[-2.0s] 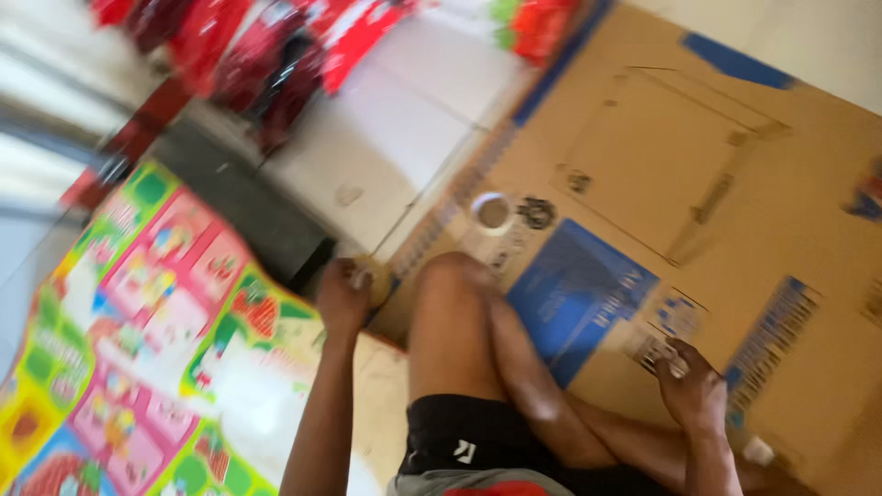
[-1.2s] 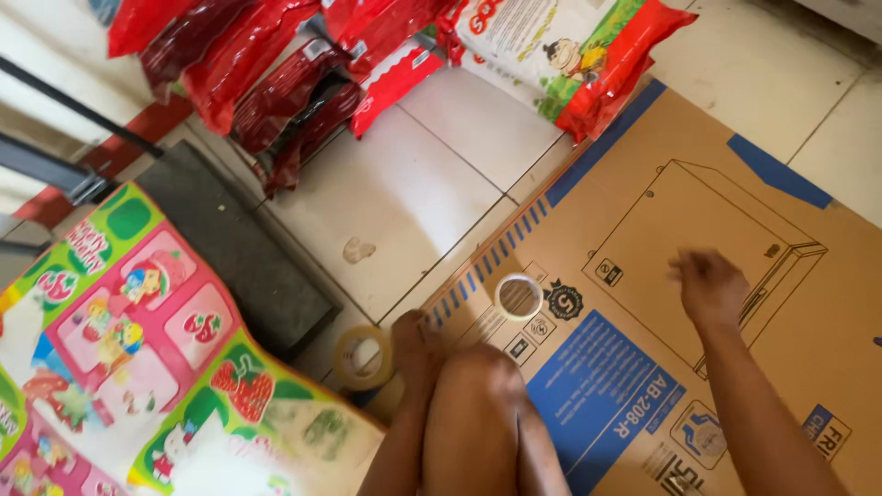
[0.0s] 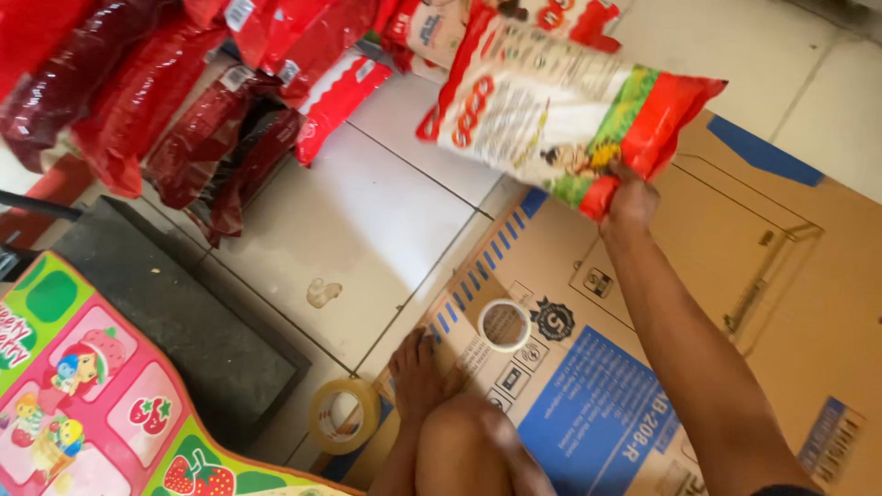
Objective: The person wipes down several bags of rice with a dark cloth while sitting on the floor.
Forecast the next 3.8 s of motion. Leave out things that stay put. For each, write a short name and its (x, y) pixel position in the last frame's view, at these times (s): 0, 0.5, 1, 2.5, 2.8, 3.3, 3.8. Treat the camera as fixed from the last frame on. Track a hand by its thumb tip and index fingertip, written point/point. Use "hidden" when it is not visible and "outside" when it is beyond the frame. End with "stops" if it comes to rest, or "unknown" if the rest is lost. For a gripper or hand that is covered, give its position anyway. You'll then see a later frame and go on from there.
red and white Sumo rice bag: (565, 117) (671, 298) (755, 390) (729, 357) (733, 366) (736, 387) (723, 384)
left hand: (461, 371)/(431, 345) (452, 371)/(431, 337) (436, 291)/(431, 286) (625, 386)/(614, 403) (625, 380)/(580, 352) (674, 471)/(634, 437) (680, 475)/(662, 463)
right hand: (609, 171)/(615, 166) (723, 366)/(726, 372) (832, 460)/outside outside outside outside outside

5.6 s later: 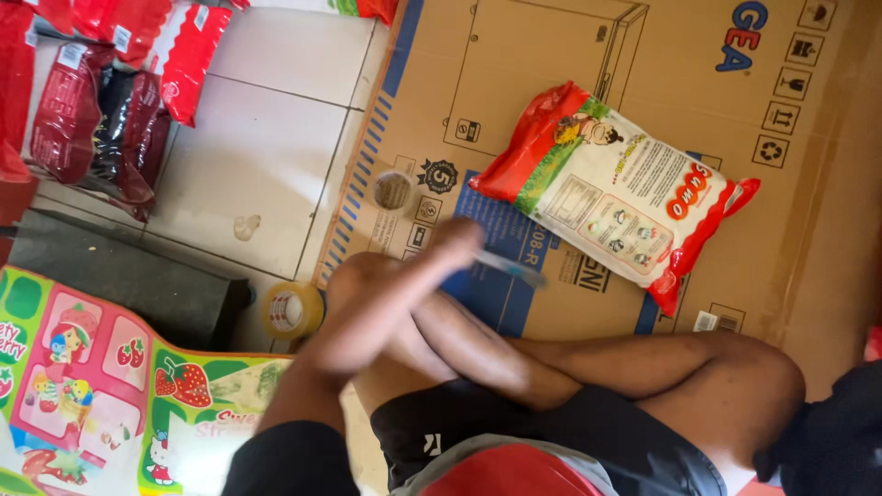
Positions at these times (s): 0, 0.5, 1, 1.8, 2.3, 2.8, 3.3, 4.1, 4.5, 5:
red and white Sumo rice bag: (616, 190) (616, 190) (616, 190) (606, 201) (595, 219) (610, 212) (607, 221) (619, 208) (610, 211) (603, 213)
dark cloth: hidden hidden (856, 411) (630, 223) (665, 221) (535, 194) (594, 191) (566, 204) (548, 179) (520, 304)
blue box cutter: (507, 266) (413, 244) (365, 257) stops
thin clear tape roll: (393, 192) (383, 197) (358, 211) (318, 234) stops
left hand: (475, 255)/(472, 257) (376, 228)/(374, 224) (360, 230)/(323, 232) (509, 203)/(496, 218) (510, 161)/(510, 168) (500, 157)/(501, 161) (499, 163)/(499, 163) (502, 155)/(503, 151) (499, 152)/(501, 146) (504, 148)/(499, 141)

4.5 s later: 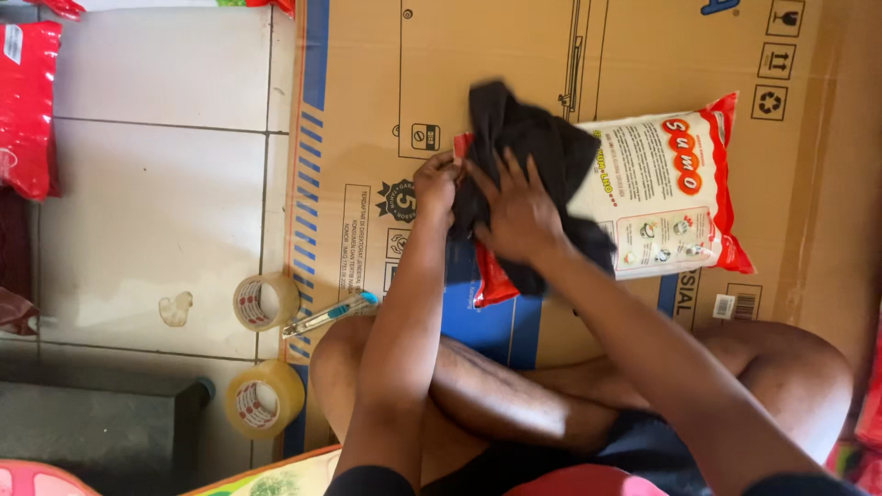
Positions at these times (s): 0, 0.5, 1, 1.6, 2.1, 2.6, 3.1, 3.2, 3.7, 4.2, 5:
red and white Sumo rice bag: (604, 200) (595, 202) (603, 202) (574, 173) (591, 167) (591, 145) (575, 139) (579, 140) (586, 146) stops
dark cloth: (531, 179) (526, 329) (526, 227) (751, 254) (642, 261) (564, 235) (741, 264) (730, 262) (689, 262) (566, 242) (638, 223)
left hand: (465, 153)/(464, 145) (472, 151)/(462, 141) (470, 207)/(468, 200) (460, 171)/(459, 189) (504, 255)/(482, 244) (493, 218)/(463, 210) (485, 222)/(454, 214) (481, 227)/(456, 220) (472, 232)/(454, 223) (452, 225)/(452, 223) (463, 210)/(462, 200)
right hand: (479, 237)/(469, 171) (516, 322)/(517, 291) (482, 302)/(483, 261) (741, 266)/(800, 256) (592, 263)/(645, 242) (520, 270)/(511, 239) (728, 272)/(756, 256) (701, 272)/(728, 247) (640, 268)/(656, 236) (521, 267)/(501, 246) (572, 247)/(581, 201)

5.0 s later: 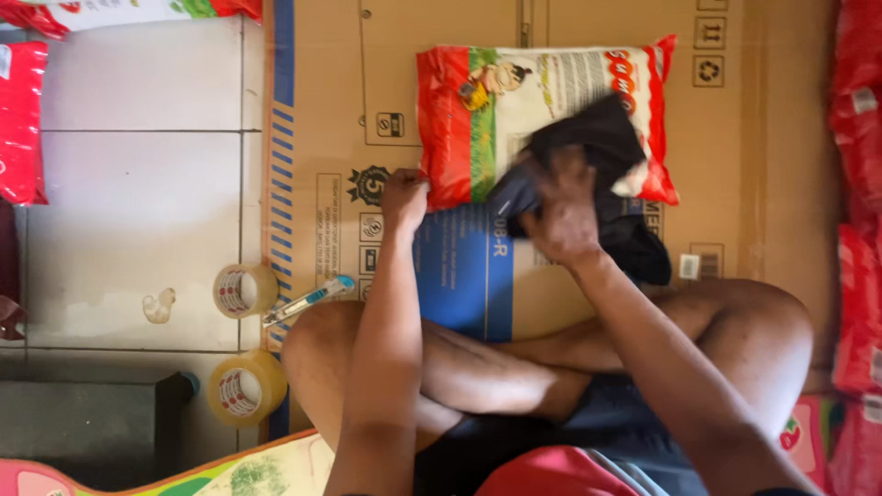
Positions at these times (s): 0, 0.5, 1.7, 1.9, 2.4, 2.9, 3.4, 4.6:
red and white Sumo rice bag: (540, 117) (543, 123) (544, 122) (546, 118) (551, 120) (558, 118) (529, 131) (553, 132)
dark cloth: (586, 182) (524, 113) (511, 113) (452, 154) (470, 149) (475, 140) (607, 117) (522, 91)
left hand: (428, 191)/(429, 183) (415, 182)/(425, 185) (427, 179)/(432, 172) (414, 184)/(421, 173) (413, 182)/(414, 172) (429, 176)/(426, 175) (431, 182)/(424, 185) (536, 174)/(493, 138)
right hand: (530, 213)/(530, 165) (483, 138)/(492, 84) (465, 113)/(493, 68) (427, 194)/(428, 159) (439, 175)/(432, 146) (434, 142)/(436, 90) (608, 53)/(630, 29) (469, 101)/(466, 54)

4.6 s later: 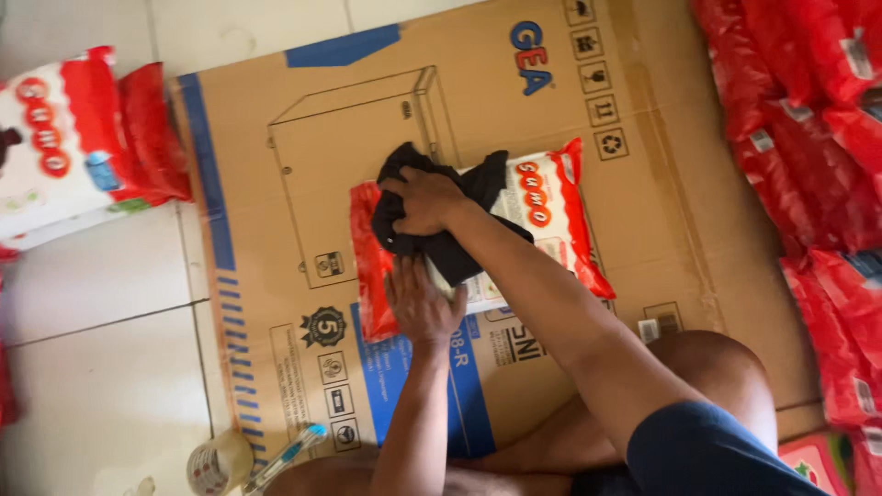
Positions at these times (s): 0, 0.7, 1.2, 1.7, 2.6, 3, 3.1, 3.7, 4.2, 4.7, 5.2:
red and white Sumo rice bag: (475, 241) (464, 241) (472, 236) (468, 242) (468, 246) (490, 227) (484, 233) (470, 232) (459, 232) (463, 236) (467, 235)
dark cloth: (438, 209) (573, 231) (602, 297) (561, 212) (554, 214) (502, 278) (533, 290) (596, 317) (565, 289) (609, 323) (608, 302)
left hand: (469, 286)/(421, 261) (463, 283)/(418, 254) (448, 296)/(415, 260) (450, 285)/(410, 258) (449, 284)/(409, 260) (446, 287)/(408, 255) (448, 293)/(411, 256) (423, 352)/(382, 299) (381, 331)/(351, 319) (474, 319)/(473, 319) (479, 311)/(475, 305)
right hand: (389, 234)/(378, 189) (559, 194)/(574, 166) (594, 283)/(608, 289) (542, 171)/(575, 133) (518, 188)/(553, 150) (454, 302)/(458, 258) (490, 304)/(498, 263) (583, 316)/(596, 296) (573, 317)/(560, 299) (601, 309)/(621, 302) (591, 310)/(595, 297)

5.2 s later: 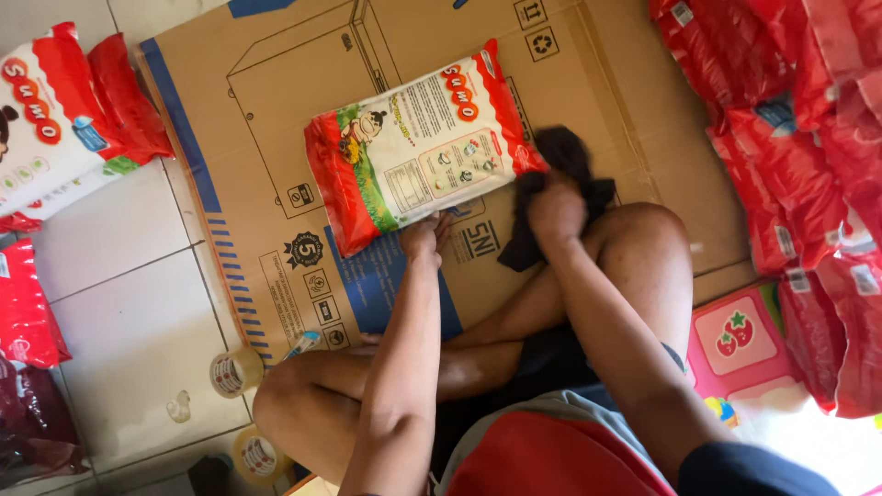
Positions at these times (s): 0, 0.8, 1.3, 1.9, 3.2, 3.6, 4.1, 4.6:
red and white Sumo rice bag: (420, 147) (415, 147) (413, 150) (409, 151) (394, 150) (411, 145) (402, 142) (414, 149)
dark cloth: (555, 190) (551, 190) (482, 208) (454, 212) (444, 122) (359, 157) (441, 159) (387, 131)
left hand: (441, 215)/(440, 213) (339, 252)/(334, 252) (365, 253)/(352, 256) (357, 260)/(352, 264) (356, 255)/(351, 256) (352, 245)/(347, 245) (354, 248)/(350, 246) (335, 233)/(340, 229)
right hand: (540, 199)/(544, 188) (554, 181)/(572, 158) (430, 249)/(422, 221) (428, 252)/(407, 229) (417, 143)/(432, 90) (336, 200)/(333, 152) (433, 206)/(423, 162) (353, 166)/(356, 116)

